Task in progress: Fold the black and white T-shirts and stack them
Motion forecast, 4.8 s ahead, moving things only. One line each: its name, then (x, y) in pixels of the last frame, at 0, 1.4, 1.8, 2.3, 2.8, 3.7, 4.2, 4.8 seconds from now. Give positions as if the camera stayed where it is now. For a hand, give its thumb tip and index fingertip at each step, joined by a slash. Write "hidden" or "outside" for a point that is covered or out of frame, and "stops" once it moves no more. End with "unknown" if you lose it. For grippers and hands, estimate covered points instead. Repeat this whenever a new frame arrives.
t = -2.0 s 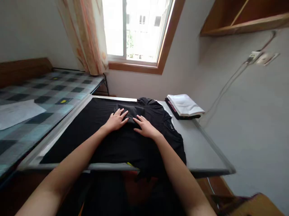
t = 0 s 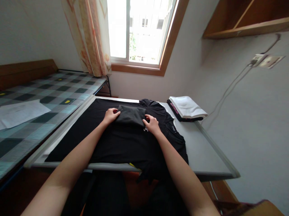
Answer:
folded black T-shirt: (131, 116) (131, 116) (130, 116) (130, 112) (128, 113) (198, 73) (192, 105) (190, 105)
black T-shirt with LIFE print: (127, 138) (127, 138) (127, 138) (127, 138) (127, 138) (127, 138) (127, 138) (128, 127)
left hand: (120, 112)/(119, 111) (122, 111)/(119, 110) (119, 112)/(116, 105) (122, 109)/(121, 113) (116, 107)/(116, 110) (122, 113)/(121, 116) (123, 115)/(123, 117) (126, 115)/(120, 109)
right hand: (143, 120)/(144, 116) (143, 117)/(145, 118) (140, 117)/(143, 113) (129, 124)/(126, 122) (129, 119)/(126, 117) (202, 79)/(203, 78) (176, 105)/(180, 101) (148, 115)/(152, 111)

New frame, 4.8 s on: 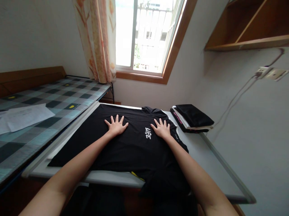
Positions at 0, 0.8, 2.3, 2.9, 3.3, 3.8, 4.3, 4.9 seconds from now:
black T-shirt with LIFE print: (131, 138) (134, 128) stops
white T-shirt: (56, 150) (157, 186) (160, 186) stops
right hand: (151, 124)/(155, 119) (151, 128)/(154, 122) (159, 128)/(162, 122) stops

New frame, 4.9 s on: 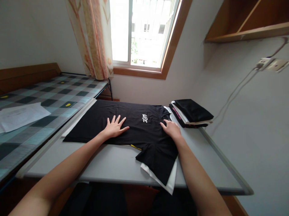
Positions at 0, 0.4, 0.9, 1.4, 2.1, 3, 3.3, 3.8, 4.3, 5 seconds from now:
right hand: (161, 122)/(164, 120) (157, 124)/(161, 119) (156, 124)/(158, 117) unknown

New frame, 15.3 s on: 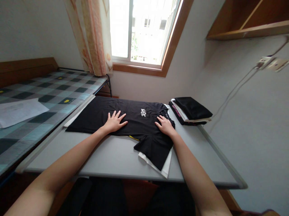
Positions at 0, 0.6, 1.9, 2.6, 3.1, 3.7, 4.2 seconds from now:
black T-shirt with LIFE print: (130, 118) (130, 118) (127, 112) (128, 115) (127, 114) (123, 114) (123, 114)
white T-shirt: (156, 169) (156, 169) (156, 161) (154, 147) stops
right hand: (156, 123)/(156, 117) (156, 122)/(156, 117) (156, 120)/(156, 118) (157, 121)/(155, 120) (157, 120)/(155, 119) (157, 123)/(159, 125) (159, 124)/(156, 123)

